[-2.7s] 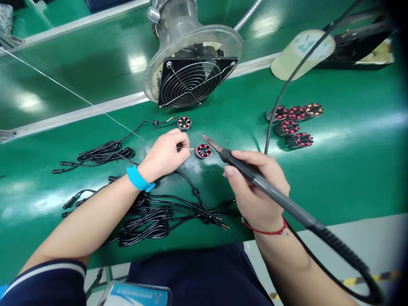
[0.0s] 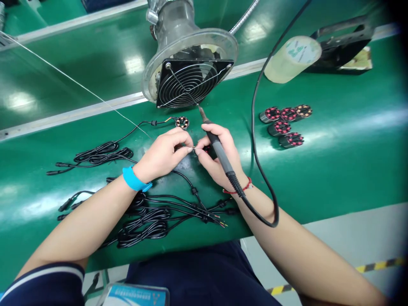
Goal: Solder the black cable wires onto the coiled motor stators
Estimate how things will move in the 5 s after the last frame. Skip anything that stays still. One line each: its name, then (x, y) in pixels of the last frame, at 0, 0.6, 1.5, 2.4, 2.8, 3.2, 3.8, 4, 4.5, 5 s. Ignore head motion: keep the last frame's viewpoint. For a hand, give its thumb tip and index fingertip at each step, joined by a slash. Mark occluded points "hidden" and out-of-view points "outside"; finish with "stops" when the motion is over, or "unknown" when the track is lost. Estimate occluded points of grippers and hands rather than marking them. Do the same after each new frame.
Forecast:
soldering iron: (218, 149) (210, 155) (253, 189) (256, 182) (242, 160) (217, 154) (215, 157) (217, 154) (209, 154) (206, 156)
solder wire: (80, 84) (78, 94) (87, 108) (90, 109) (86, 105) (84, 105) (83, 97) (81, 99) (63, 113) (55, 113)
red-coiled motor stator: (203, 151) (199, 150) (203, 148) (203, 148) (202, 148) (200, 148) (200, 146) (200, 146) (197, 149) (194, 149)
bundled black cable: (118, 189) (117, 189) (117, 186) (118, 185) (117, 185) (116, 185) (117, 188) (117, 188) (131, 201) (132, 201)
left hand: (188, 148)/(189, 153) (183, 152)/(187, 156) (185, 154)/(187, 157) (185, 154)/(188, 156) (185, 154)/(189, 156) (185, 153)/(189, 155) (192, 150)/(194, 154) (190, 151)/(195, 146) (186, 149)/(183, 155) (191, 147)/(183, 153)
right hand: (197, 150)/(201, 128) (200, 155)/(191, 140) (223, 179)/(231, 173) (224, 173)/(232, 157) (212, 154)/(207, 137) (202, 154)/(198, 136) (202, 152)/(196, 136) (204, 153)/(198, 134) (198, 156)/(191, 134) (197, 156)/(190, 135)

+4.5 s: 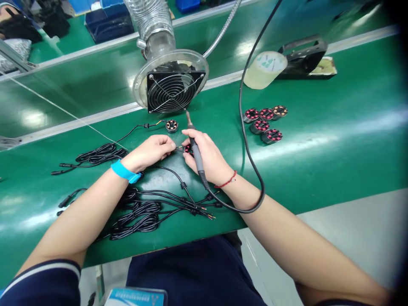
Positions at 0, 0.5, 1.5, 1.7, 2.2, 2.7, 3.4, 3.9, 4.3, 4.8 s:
solder wire: (70, 116) (64, 115) (70, 112) (72, 111) (72, 113) (73, 114) (73, 114) (77, 116) (80, 114) (84, 111)
red-coiled motor stator: (187, 149) (184, 149) (187, 156) (187, 155) (186, 155) (184, 159) (185, 159) stops
left hand: (176, 147)/(172, 152) (179, 145)/(173, 151) (179, 146)/(177, 152) (179, 145)/(177, 150) (176, 148)/(177, 152) (176, 148)/(177, 151) (176, 148)/(178, 151) (178, 149)/(178, 150) (177, 151)/(178, 152) (179, 149)/(181, 153)

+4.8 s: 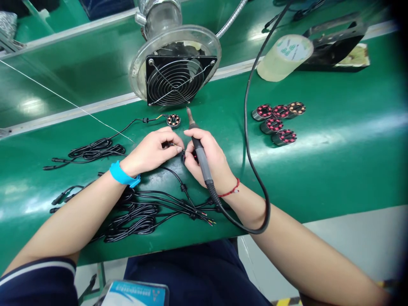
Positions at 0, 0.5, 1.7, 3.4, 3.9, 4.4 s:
soldering iron: (200, 153) (199, 154) (196, 154) (222, 148) (222, 147) (228, 145)
solder wire: (70, 103) (74, 106) (55, 106) (32, 65) outside outside
red-coiled motor stator: (189, 156) (189, 153) (188, 154) hidden (62, 99) (62, 99)
bundled black cable: (97, 150) (97, 150) (97, 150) hidden (105, 110) (40, 54)
bundled black cable: (125, 196) (126, 194) (124, 196) hidden (101, 113) (33, 63)
left hand: (180, 148)/(182, 152) (179, 149)/(180, 151) (180, 147)/(177, 155) (136, 76)/(128, 70) (102, 120)/(95, 113) (88, 107)/(94, 114)
right hand: (190, 151)/(183, 135) (190, 153)/(182, 137) (185, 151)/(179, 135) (205, 140)/(205, 126) (205, 141)/(205, 128) (207, 137)/(210, 126)

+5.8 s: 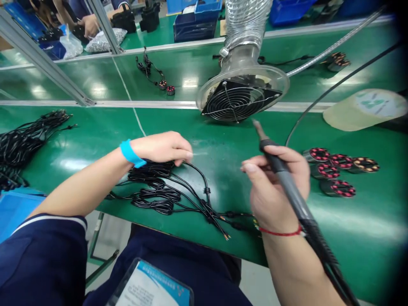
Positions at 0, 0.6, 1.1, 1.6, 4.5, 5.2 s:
soldering iron: (286, 180) (297, 178) (289, 176) (290, 176) hidden (257, 172)
solder wire: (126, 89) (108, 97) (135, 86) (136, 88) hidden (128, 94)
bundled black cable: (153, 167) (154, 138) (140, 136) (150, 143) stops
bundled black cable: (147, 173) (146, 145) (143, 148) (143, 155) (144, 165) (144, 166)
red-coiled motor stator: (325, 171) (325, 171) (325, 171) (325, 171) (325, 171) (242, 163)
left hand: (191, 158)/(184, 165) (145, 150)/(144, 147) (179, 150)/(187, 143) (190, 156)/(193, 156) (172, 138)/(173, 145) (178, 164)/(191, 163)
right hand: (241, 163)/(262, 149) (262, 157)/(280, 143) (265, 155)/(273, 143) (265, 156)/(273, 142) unknown

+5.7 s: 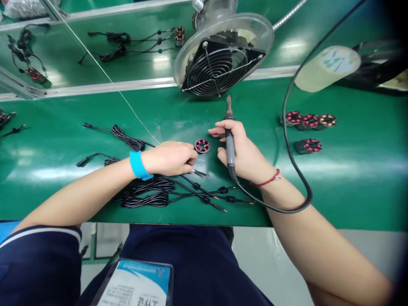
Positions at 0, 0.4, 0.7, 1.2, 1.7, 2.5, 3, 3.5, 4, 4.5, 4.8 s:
soldering iron: (229, 144) (222, 148) (225, 147) (227, 144) (217, 147) (221, 150) (219, 157) (220, 155) (222, 153) (224, 146) (228, 146)
solder wire: (112, 82) (107, 82) (109, 89) (100, 79) (92, 72) (95, 66) (90, 53) (108, 49) (85, 46) (96, 64) (90, 66)
red-coiled motor stator: (202, 146) (202, 146) (205, 144) (206, 142) (205, 146) (207, 145) (206, 149) (202, 155) (205, 147) (207, 145) (208, 145)
left hand: (191, 171)/(187, 170) (192, 132)/(190, 136) (198, 134)/(191, 138) (206, 146)/(192, 151) (198, 145)/(191, 148) (200, 136)/(192, 142) (203, 147)/(192, 150) (195, 151)/(191, 156) (203, 153)/(192, 155) (205, 144)/(195, 151) (195, 127)/(193, 137)
right hand: (218, 152)/(214, 126) (206, 154)/(205, 129) (202, 154)/(209, 126) (200, 150)/(214, 126) (197, 149)/(204, 131) (204, 153)/(204, 134) (203, 157)/(198, 143) unknown

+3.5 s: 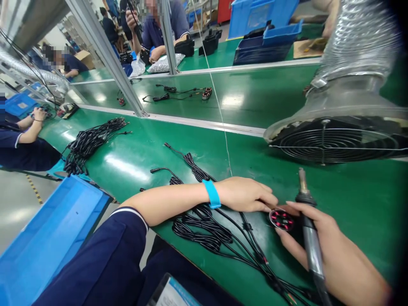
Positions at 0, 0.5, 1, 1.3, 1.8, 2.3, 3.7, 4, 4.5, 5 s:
soldering iron: (321, 238) (325, 237) (331, 231) (340, 234) (349, 236) (397, 249) outside outside (394, 252) (371, 246)
solder wire: (217, 98) (205, 97) (212, 112) (207, 112) (223, 116) (224, 120) (217, 120) (224, 119) (240, 115) (215, 117)
bundled black cable: (178, 184) (178, 184) (178, 184) (178, 184) (179, 182) (189, 184) (193, 184) (192, 184) (193, 185) (184, 183)
red-coiled motor stator: (282, 220) (293, 215) (299, 214) (300, 215) (315, 219) hidden hidden hidden (336, 230) (317, 221)
left hand: (272, 211)/(264, 213) (288, 221)/(269, 214) (297, 212)/(277, 212) (286, 186)/(277, 195) (251, 227)/(259, 225) (289, 207)/(285, 213) (303, 219)/(287, 225) (306, 201)/(297, 213) (311, 220)/(282, 226) (284, 211)/(283, 214)

